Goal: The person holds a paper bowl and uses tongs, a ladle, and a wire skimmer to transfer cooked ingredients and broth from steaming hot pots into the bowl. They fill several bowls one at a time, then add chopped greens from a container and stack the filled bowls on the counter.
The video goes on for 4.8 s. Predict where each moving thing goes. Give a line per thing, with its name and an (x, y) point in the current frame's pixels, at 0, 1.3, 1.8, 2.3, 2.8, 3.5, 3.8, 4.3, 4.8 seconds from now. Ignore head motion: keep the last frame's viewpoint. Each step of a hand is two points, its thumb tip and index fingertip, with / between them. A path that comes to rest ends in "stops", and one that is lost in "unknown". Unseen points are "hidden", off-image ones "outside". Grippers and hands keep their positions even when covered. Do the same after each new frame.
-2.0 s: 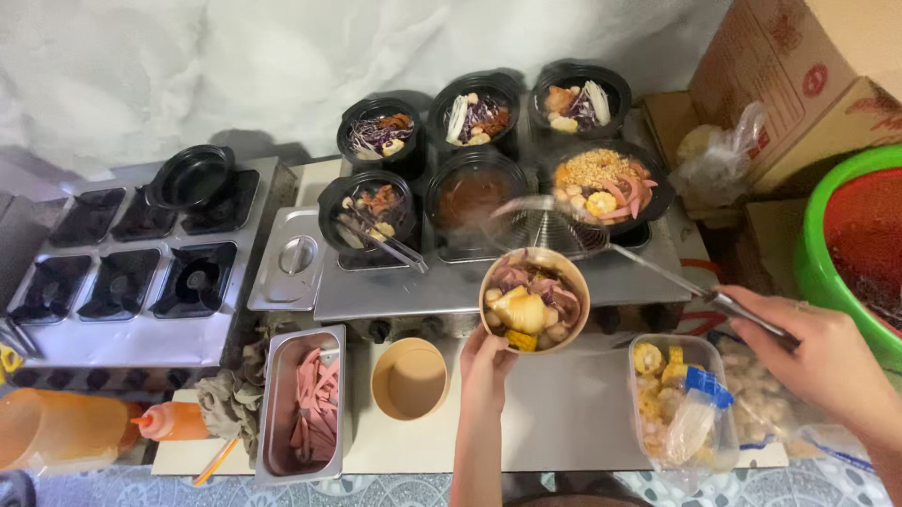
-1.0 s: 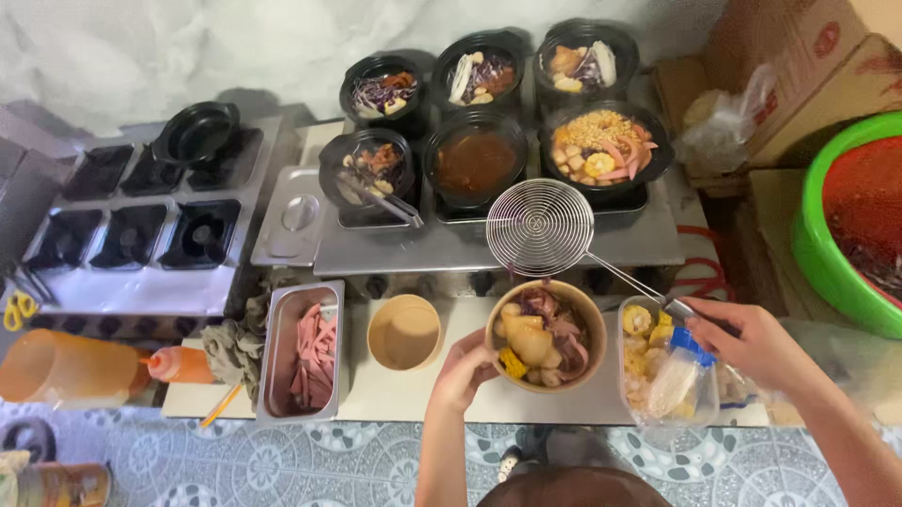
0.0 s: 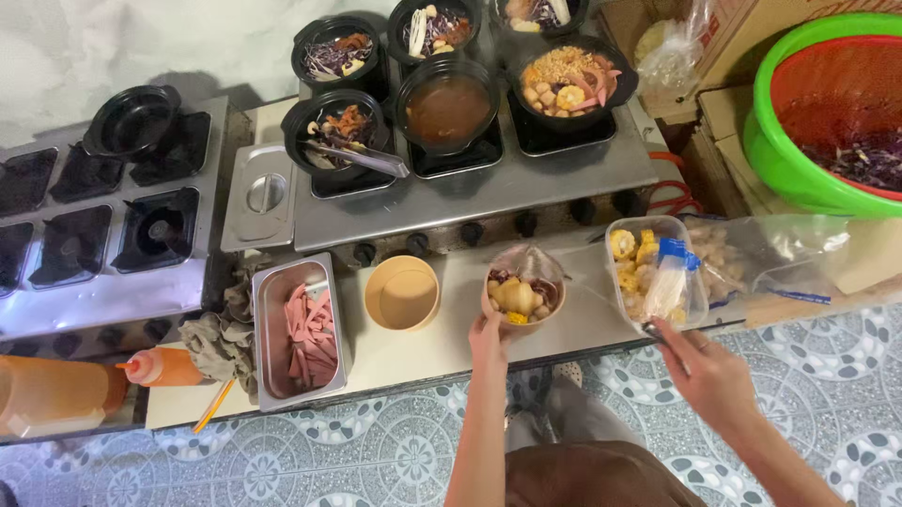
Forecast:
wire skimmer: (578, 287) (552, 287) (552, 284) (572, 295) (705, 312) (816, 165) (852, 150) stops
paper bowl for noodles: (402, 293) (413, 298) (408, 320) (410, 324) (453, 275) (644, 216) (559, 208) (437, 286) (489, 218)
metal tongs: (361, 156) (361, 156) (361, 156) (361, 156) (361, 156) (361, 156) (361, 156) (350, 160) (409, 123)
left hand: (499, 308)/(494, 300) (396, 335)/(398, 325) (400, 362)/(393, 363) (402, 362)/(396, 361) (427, 320)/(415, 314) (579, 266)/(565, 255) (521, 278)/(507, 271) (447, 346)/(425, 350) (475, 290)/(459, 289)
right hand: (663, 350)/(658, 319) (605, 358)/(598, 351) (600, 348)/(600, 323) (618, 373)/(619, 348) (720, 383)/(738, 364) (809, 226)/(837, 189) (651, 149)/(658, 127) (366, 197)/(367, 164) (447, 153)/(450, 141)

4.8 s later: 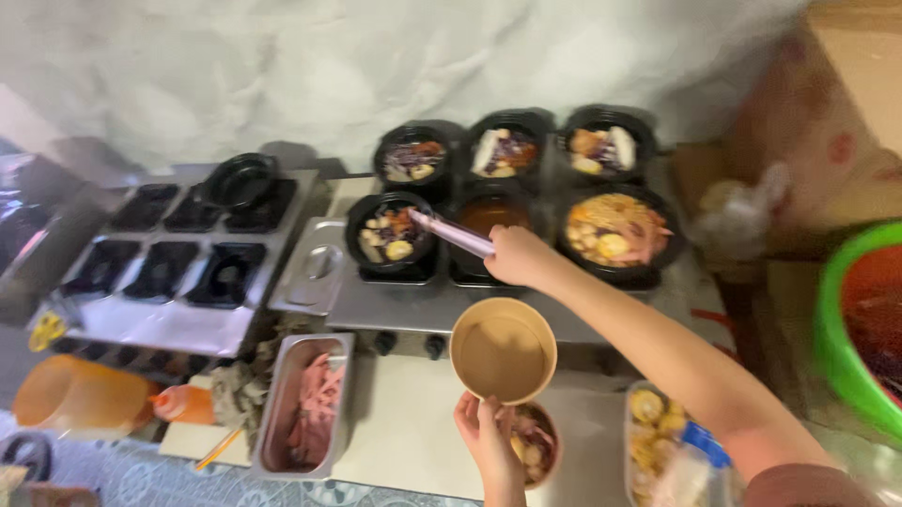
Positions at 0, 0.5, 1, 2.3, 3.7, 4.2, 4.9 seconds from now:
paper bowl for noodles: (503, 351) (570, 345) (560, 353) (563, 329) (551, 231) (583, 204) (602, 237)
metal tongs: (455, 232) (661, 212) (635, 234) (656, 238) (718, 140) (697, 199) (703, 209)
bunch of yellow noodles: (609, 213) (609, 213) (609, 213) (602, 209) (637, 111) (616, 173) (656, 247)
left hand: (488, 400)/(474, 392) (554, 393)/(537, 382) (543, 404)/(526, 392) (539, 369)/(525, 361) (548, 226)/(497, 238) (567, 205)/(541, 216) (573, 247)/(551, 252)
right hand: (491, 259)/(497, 246) (691, 234)/(690, 225) (641, 241)/(645, 238) (673, 257)/(669, 266) (737, 161)/(723, 170) (713, 223)/(702, 232) (756, 192)/(770, 180)

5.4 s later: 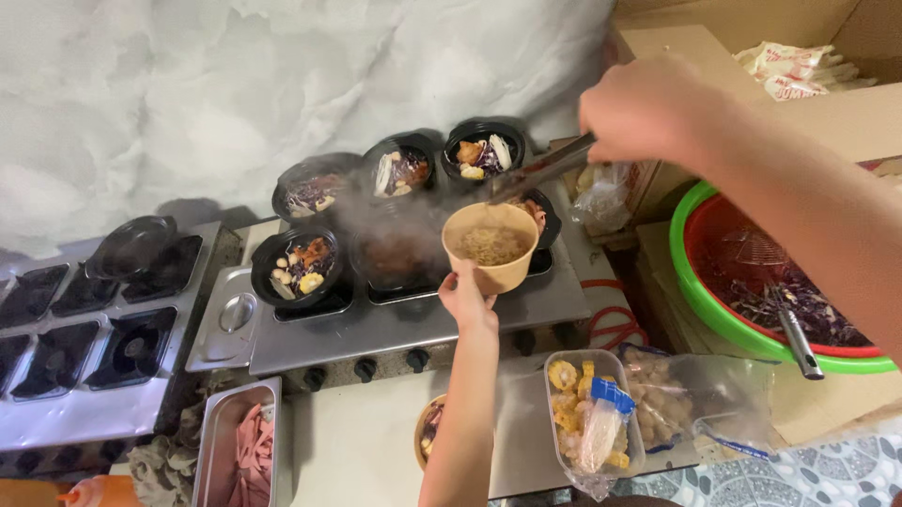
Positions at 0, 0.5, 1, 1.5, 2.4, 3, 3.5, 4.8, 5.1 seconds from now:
paper bowl for noodles: (489, 245) (458, 274) (463, 292) (472, 296) (464, 273) (473, 232) (501, 230) (467, 298) (470, 302)
metal tongs: (543, 168) (546, 205) (524, 223) (526, 225) (541, 163) (553, 110) (569, 220) (528, 219) (518, 227)
bunch of yellow noodles: (489, 245) (461, 275) (465, 292) (473, 296) (463, 274) (471, 230) (494, 234) (469, 301) (472, 303)
left hand: (470, 262)/(456, 272) (439, 297)/(428, 309) (444, 327)/(429, 330) (453, 328)/(438, 331) (444, 289)/(428, 301) (452, 235)/(437, 250) (474, 249)/(463, 255) (444, 329)/(436, 332) (447, 332)/(439, 335)
right hand: (605, 157)/(608, 140) (576, 205)/(589, 208) (551, 232)/(556, 228) (558, 240)/(567, 250) (583, 193)/(589, 208) (609, 146)/(621, 169) (615, 227)/(629, 209) (553, 229)/(570, 221) (542, 237)/(540, 228)

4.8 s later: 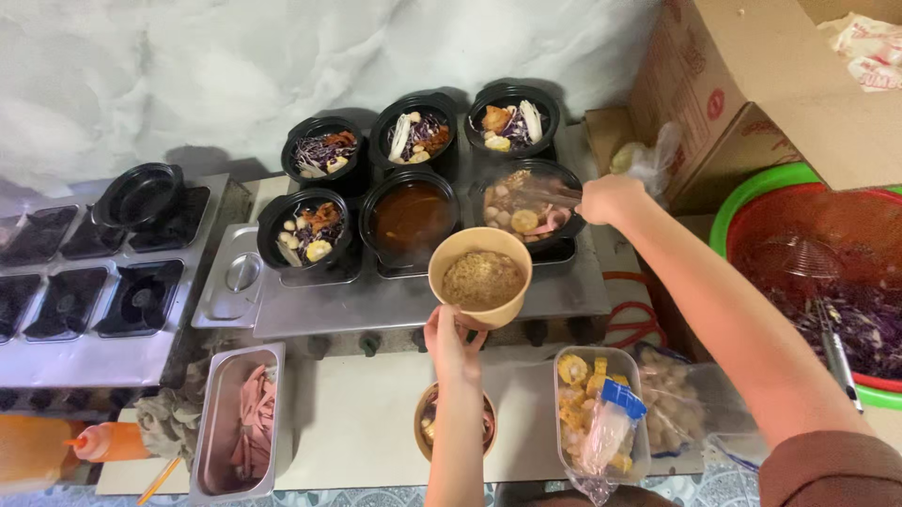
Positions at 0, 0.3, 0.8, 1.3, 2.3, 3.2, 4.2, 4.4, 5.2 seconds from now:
paper bowl for noodles: (479, 276) (482, 280) (483, 279) (476, 264) (495, 217) (505, 230) (462, 266) (464, 266) (478, 278)
metal tongs: (551, 196) (539, 204) (550, 208) (566, 178) (599, 121) (592, 174) (543, 199) (537, 203) (549, 206)
bunch of yellow noodles: (481, 279) (483, 281) (484, 280) (476, 265) (493, 218) (506, 232) (463, 268) (467, 270) (480, 280)
left hand: (452, 306)/(444, 307) (455, 309)/(447, 310) (456, 307)/(447, 307) (451, 284)/(439, 290) (470, 229)/(454, 240) (478, 252)/(476, 255) (440, 299)/(433, 300) (442, 301)/(434, 301) (457, 308)/(446, 311)
right hand: (578, 210)/(596, 201) (564, 218)/(563, 207) (571, 224)/(582, 240) (595, 206)/(600, 222) (655, 163)/(657, 186) (657, 175)/(672, 143) (568, 216)/(588, 203) (566, 219)/(583, 215) (575, 230)/(586, 234)

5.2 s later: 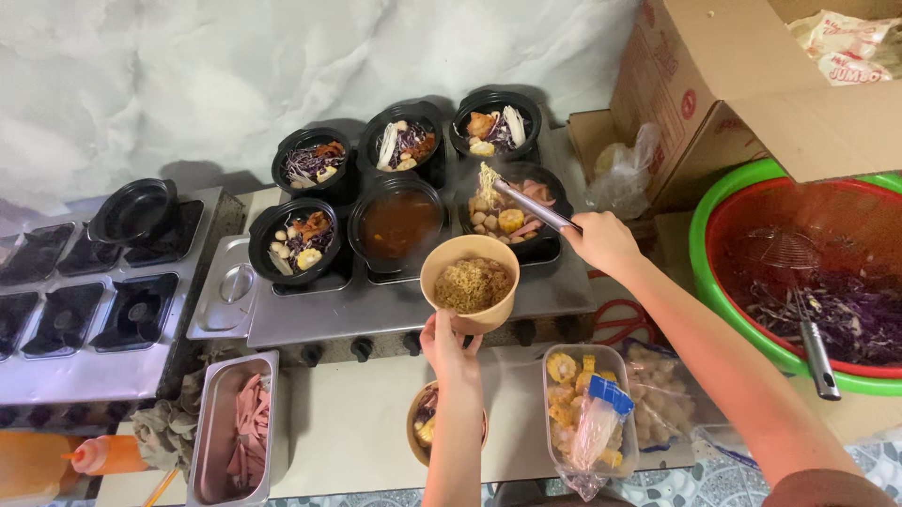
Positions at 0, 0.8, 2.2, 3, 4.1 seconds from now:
paper bowl for noodles: (469, 282) (480, 283) (472, 283) (464, 245) (507, 208)
metal tongs: (537, 208) (545, 208) (532, 209) (553, 145) (562, 202)
bunch of yellow noodles: (471, 283) (480, 284) (473, 284) (463, 245) (509, 215)
left hand: (449, 312)/(439, 315) (457, 310)/(447, 311) (450, 310)/(447, 312) (442, 259)/(426, 269) (480, 235)/(462, 238)
right hand: (563, 231)/(574, 235) (570, 223)/(590, 224) (560, 238)/(572, 241) (582, 182)/(601, 190) (607, 223)/(642, 214)

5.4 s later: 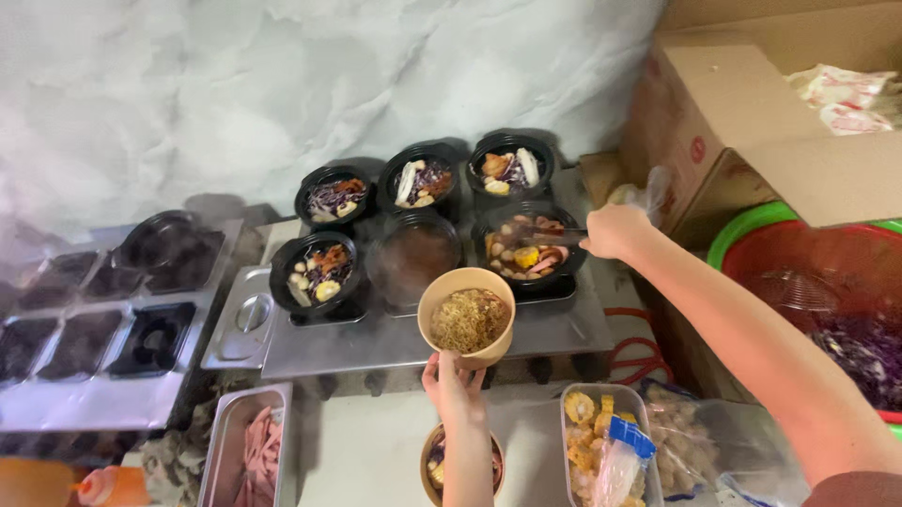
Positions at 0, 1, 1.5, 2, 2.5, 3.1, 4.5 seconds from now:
paper bowl for noodles: (467, 315) (482, 325) (480, 313) (484, 285) (488, 272) (512, 278) (471, 322)
metal tongs: (552, 237) (544, 251) (558, 239) (582, 202) (594, 185) (603, 274) (573, 233)
bunch of yellow noodles: (468, 320) (482, 328) (480, 316) (483, 287) (485, 273) (508, 284) (471, 326)
left hand: (453, 353)/(437, 355) (465, 360)/(450, 362) (463, 343)/(447, 347) (469, 305)/(446, 313) (474, 287)/(454, 300) (490, 309)/(471, 312) (456, 356)/(446, 360)
right hand: (585, 249)/(602, 237) (573, 271)/(588, 272) (592, 261)/(606, 271) (621, 235)/(631, 244) (663, 233)/(682, 242) (675, 297)/(709, 271) (612, 251)/(639, 244)

